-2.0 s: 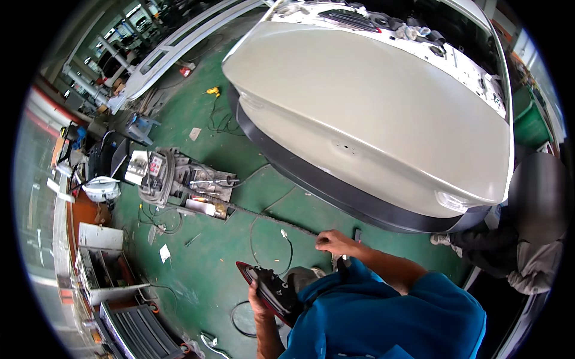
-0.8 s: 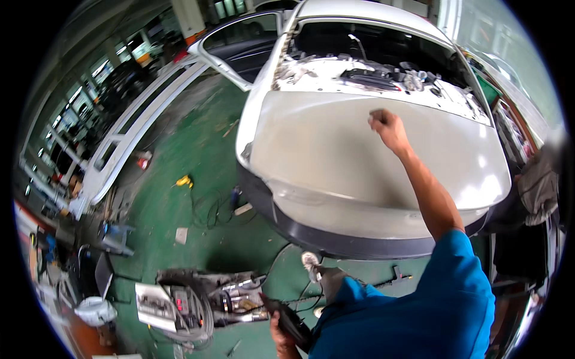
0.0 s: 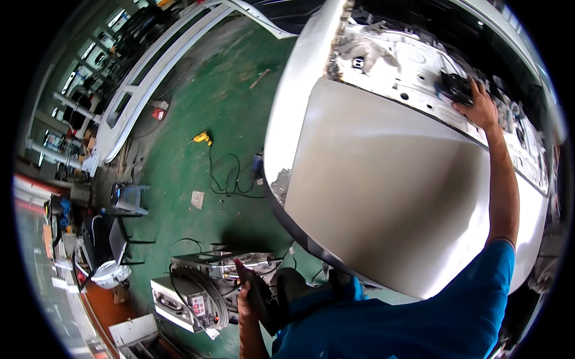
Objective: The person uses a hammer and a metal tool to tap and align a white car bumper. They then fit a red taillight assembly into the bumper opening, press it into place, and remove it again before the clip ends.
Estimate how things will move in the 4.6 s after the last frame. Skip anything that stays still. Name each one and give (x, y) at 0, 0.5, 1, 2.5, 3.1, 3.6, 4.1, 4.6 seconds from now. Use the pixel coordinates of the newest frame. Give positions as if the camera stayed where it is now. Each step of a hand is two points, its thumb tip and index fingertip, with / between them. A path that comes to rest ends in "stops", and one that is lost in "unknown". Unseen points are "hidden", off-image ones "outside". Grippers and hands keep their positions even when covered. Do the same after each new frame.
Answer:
tapered red taillight with gray backing: (260, 297) (260, 288) (250, 281) (252, 281) (251, 275) (231, 274) (189, 276) (214, 249)
red taillight with round clear lens: (458, 89) (449, 78) (437, 75) (446, 71) (451, 73) (432, 53) (190, 184) (392, 298)
left hand: (245, 284)/(255, 278) (248, 274)/(259, 271) (235, 272)/(247, 266) (242, 265)/(251, 265) (239, 260)/(250, 258) (221, 261)/(232, 256) (169, 268)/(180, 253) (189, 227)/(225, 206)
right hand: (459, 106)/(472, 76) (458, 95)/(465, 68) (441, 89)/(457, 64) (437, 66)/(457, 64) (448, 81)/(455, 59) (440, 35)/(435, 5) (178, 158)/(179, 135) (427, 317)/(436, 271)

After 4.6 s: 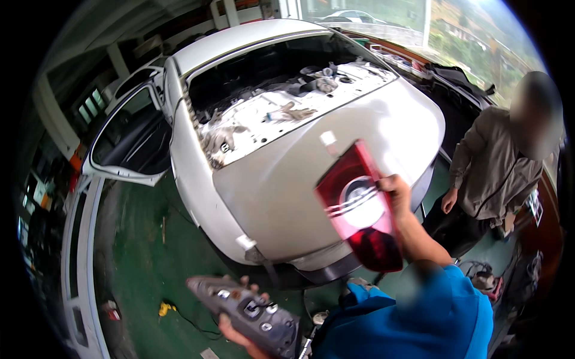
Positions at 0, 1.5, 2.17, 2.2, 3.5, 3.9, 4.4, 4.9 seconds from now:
tapered red taillight with gray backing: (251, 315) (433, 195) (468, 189) (475, 184) hidden hidden hidden hidden
red taillight with round clear lens: (361, 206) (473, 178) (471, 155) (473, 146) hidden hidden hidden hidden
left hand: (220, 314)/(229, 282) (438, 171)/(436, 176) (466, 171)/(453, 171) (465, 174)/(452, 173) (209, 294)/(201, 292) (281, 263)/(277, 264) (277, 259)/(285, 259) (284, 259)/(290, 258)
right hand: (384, 184)/(359, 173) (478, 166)/(475, 156) (458, 221)/(465, 227) (458, 219)/(465, 223) (419, 220)/(417, 224) (397, 203)/(396, 195) (305, 255)/(277, 252) (300, 256)/(278, 250)

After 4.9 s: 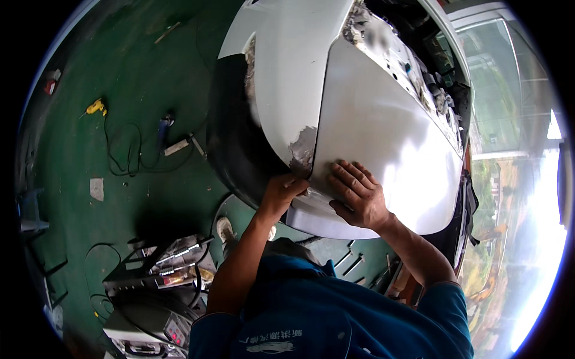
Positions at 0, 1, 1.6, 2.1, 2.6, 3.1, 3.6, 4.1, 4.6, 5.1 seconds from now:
left hand: (304, 182)/(307, 185) (361, 105)/(346, 69) unknown
right hand: (335, 201)/(329, 177) (346, 43)/(352, 33) (316, 41)/(319, 25) (321, 32)/(326, 20) (316, 45)/(320, 19) (336, 35)/(344, 25) (414, 211)/(418, 206) (414, 210)/(420, 205) (408, 209)/(414, 208) (410, 218)/(414, 214)

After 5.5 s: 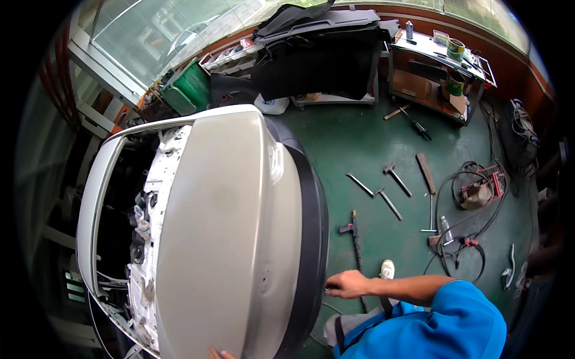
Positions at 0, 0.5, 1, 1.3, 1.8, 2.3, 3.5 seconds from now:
left hand: (223, 351)/(212, 348) outside (255, 219)/(234, 225) (272, 180)/(234, 180) (274, 173)/(239, 177) (267, 164)/(235, 174) outside
right hand: (328, 293)/(327, 286) (364, 228)/(364, 224) (319, 149)/(315, 137) (309, 151)/(303, 143) (310, 128)/(313, 129) (296, 103)/(297, 100) unknown

